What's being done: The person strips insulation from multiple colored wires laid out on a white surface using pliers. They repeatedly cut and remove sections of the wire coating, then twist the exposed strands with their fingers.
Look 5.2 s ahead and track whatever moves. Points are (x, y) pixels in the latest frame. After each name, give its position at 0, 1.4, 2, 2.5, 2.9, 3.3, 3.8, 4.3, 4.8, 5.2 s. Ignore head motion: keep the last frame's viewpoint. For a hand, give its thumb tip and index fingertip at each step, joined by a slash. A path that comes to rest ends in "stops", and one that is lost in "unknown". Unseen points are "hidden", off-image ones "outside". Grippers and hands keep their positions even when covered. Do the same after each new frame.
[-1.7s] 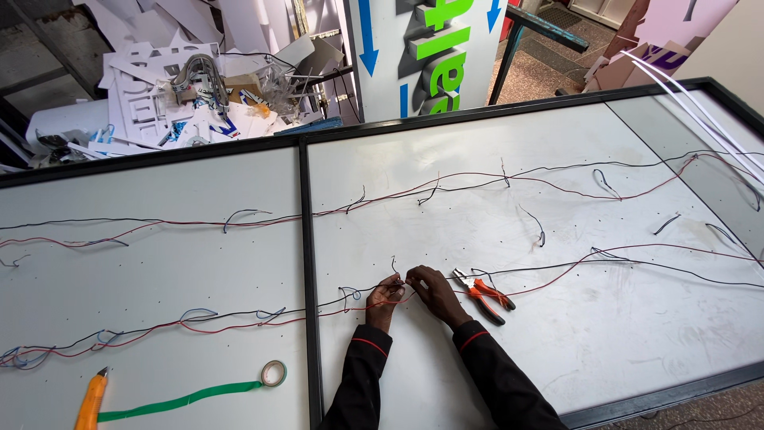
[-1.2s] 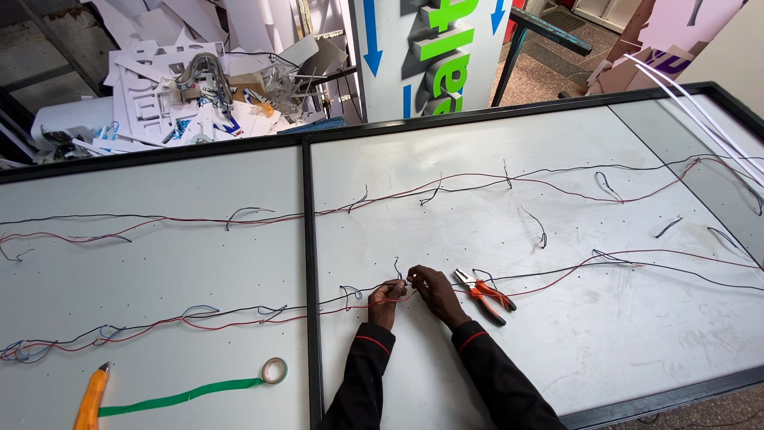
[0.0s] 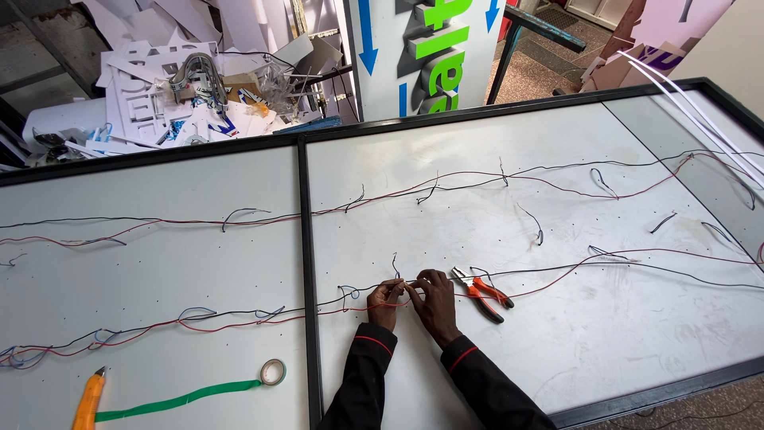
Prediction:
right hand: (402, 286)/(406, 290) (402, 293)/(405, 287) (402, 273)/(405, 275) (398, 274)/(400, 271) (405, 285)/(403, 279) (402, 287)/(395, 280) (399, 285)/(395, 281) (396, 272)/(395, 276) (400, 271)/(400, 267) (398, 280)/(395, 282)

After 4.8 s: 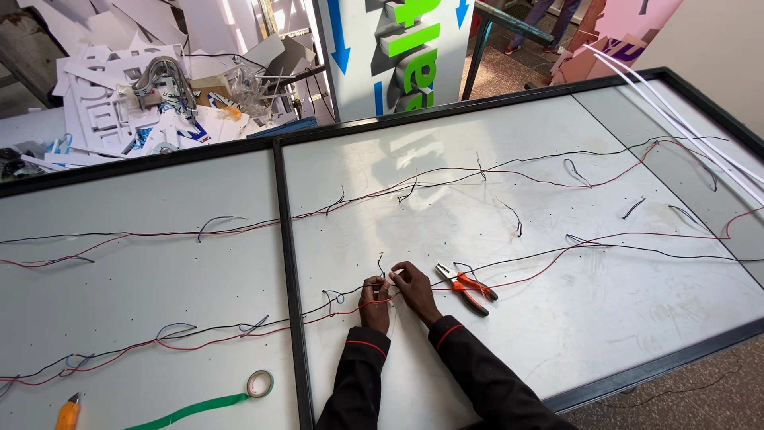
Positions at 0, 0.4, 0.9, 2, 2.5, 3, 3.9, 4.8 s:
right hand: (385, 272)/(385, 267) (383, 281)/(380, 283) (385, 284)/(380, 284) (390, 280)/(390, 280) (382, 280)/(383, 297) (384, 289)/(386, 284) (391, 281)/(392, 279) (386, 287)/(387, 298)

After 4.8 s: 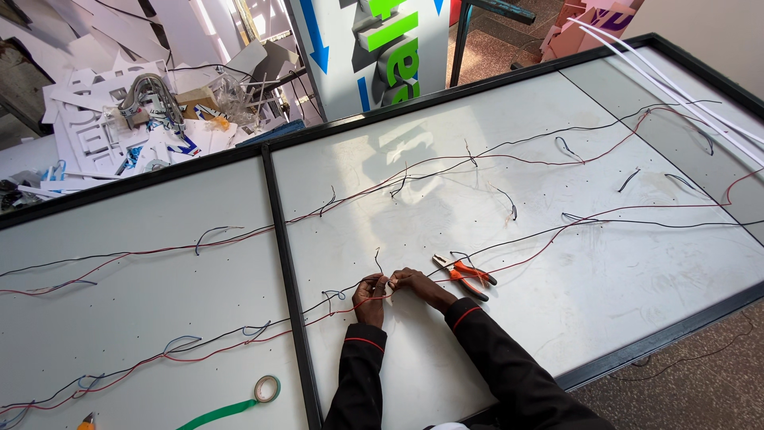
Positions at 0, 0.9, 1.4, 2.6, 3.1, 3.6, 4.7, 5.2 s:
long red wire: (387, 296) (387, 296) (387, 296) (394, 288) (390, 289) (393, 287) (385, 282) (386, 274)
left hand: (389, 269)/(385, 267) (377, 278)/(375, 262) (381, 262)/(384, 270) (392, 285)/(394, 290) (394, 286)/(397, 287) (396, 287)/(396, 290) (378, 278)/(386, 277) (385, 273)/(386, 283)
right hand: (382, 282)/(384, 293) (378, 278)/(383, 283) (391, 307)/(390, 307) (398, 289)/(392, 289) (401, 299)/(399, 305) (395, 296)/(398, 294) (391, 304)/(388, 302) (395, 282)/(394, 284)

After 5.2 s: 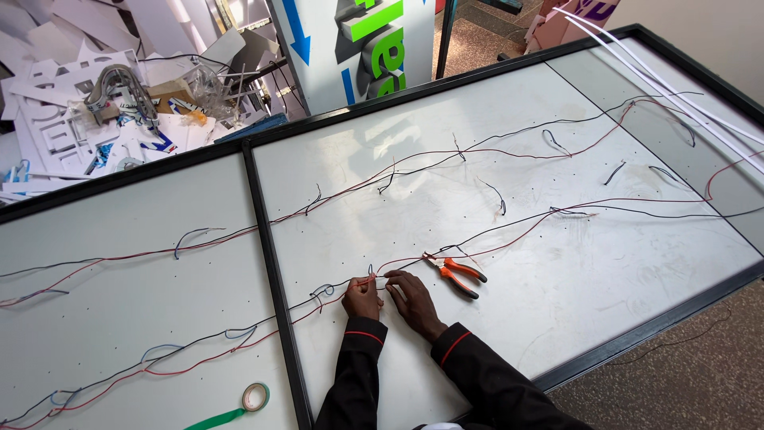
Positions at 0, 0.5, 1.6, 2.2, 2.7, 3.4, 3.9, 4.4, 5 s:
long red wire: (376, 276) (380, 275) (383, 283) (386, 283) (384, 285) (382, 288) (383, 285) (383, 285) (387, 290)
left hand: (375, 274)/(376, 285) (381, 302)/(378, 297) (390, 285)/(389, 283) (391, 286)/(389, 286) (392, 287)/(391, 287) (385, 283)/(387, 284) stops
right hand: (385, 285)/(384, 287) (378, 282)/(378, 280) (380, 279)/(380, 282) (381, 279)/(380, 279) (381, 282)/(385, 272) (373, 299)/(379, 293) (386, 285)/(378, 282) (379, 284)/(376, 283) (384, 293)/(382, 286)

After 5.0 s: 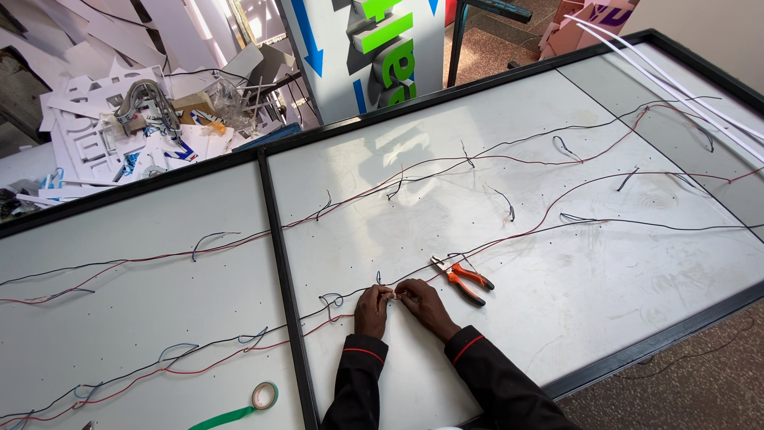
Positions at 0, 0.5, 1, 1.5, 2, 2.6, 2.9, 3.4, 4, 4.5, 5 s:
right hand: (392, 297)/(390, 290) (392, 294)/(392, 296) (392, 284)/(395, 291) (390, 283)/(387, 284) (393, 294)/(391, 292) (390, 288)/(393, 292) (391, 284)/(392, 281) (388, 299)/(387, 300) (389, 291)/(387, 290) (404, 280)/(400, 285) (391, 301)/(393, 298)

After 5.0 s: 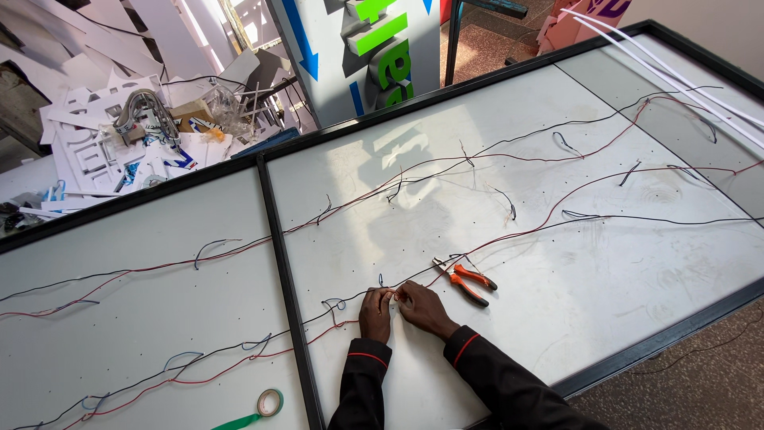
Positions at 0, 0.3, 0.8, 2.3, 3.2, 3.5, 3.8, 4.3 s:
left hand: (393, 288)/(398, 291) (393, 288)/(397, 290) (391, 286)/(395, 288) (391, 286)/(395, 288) (391, 286)/(396, 289) (390, 287)/(396, 289) (392, 289)/(397, 291) (380, 302)/(387, 297)
right hand: (393, 304)/(395, 300) (393, 289)/(392, 297) (400, 288)/(397, 287) (397, 287)/(395, 289) (393, 299)/(393, 286) (391, 292)/(391, 295) (393, 286)/(395, 296) (482, 267)/(478, 265)

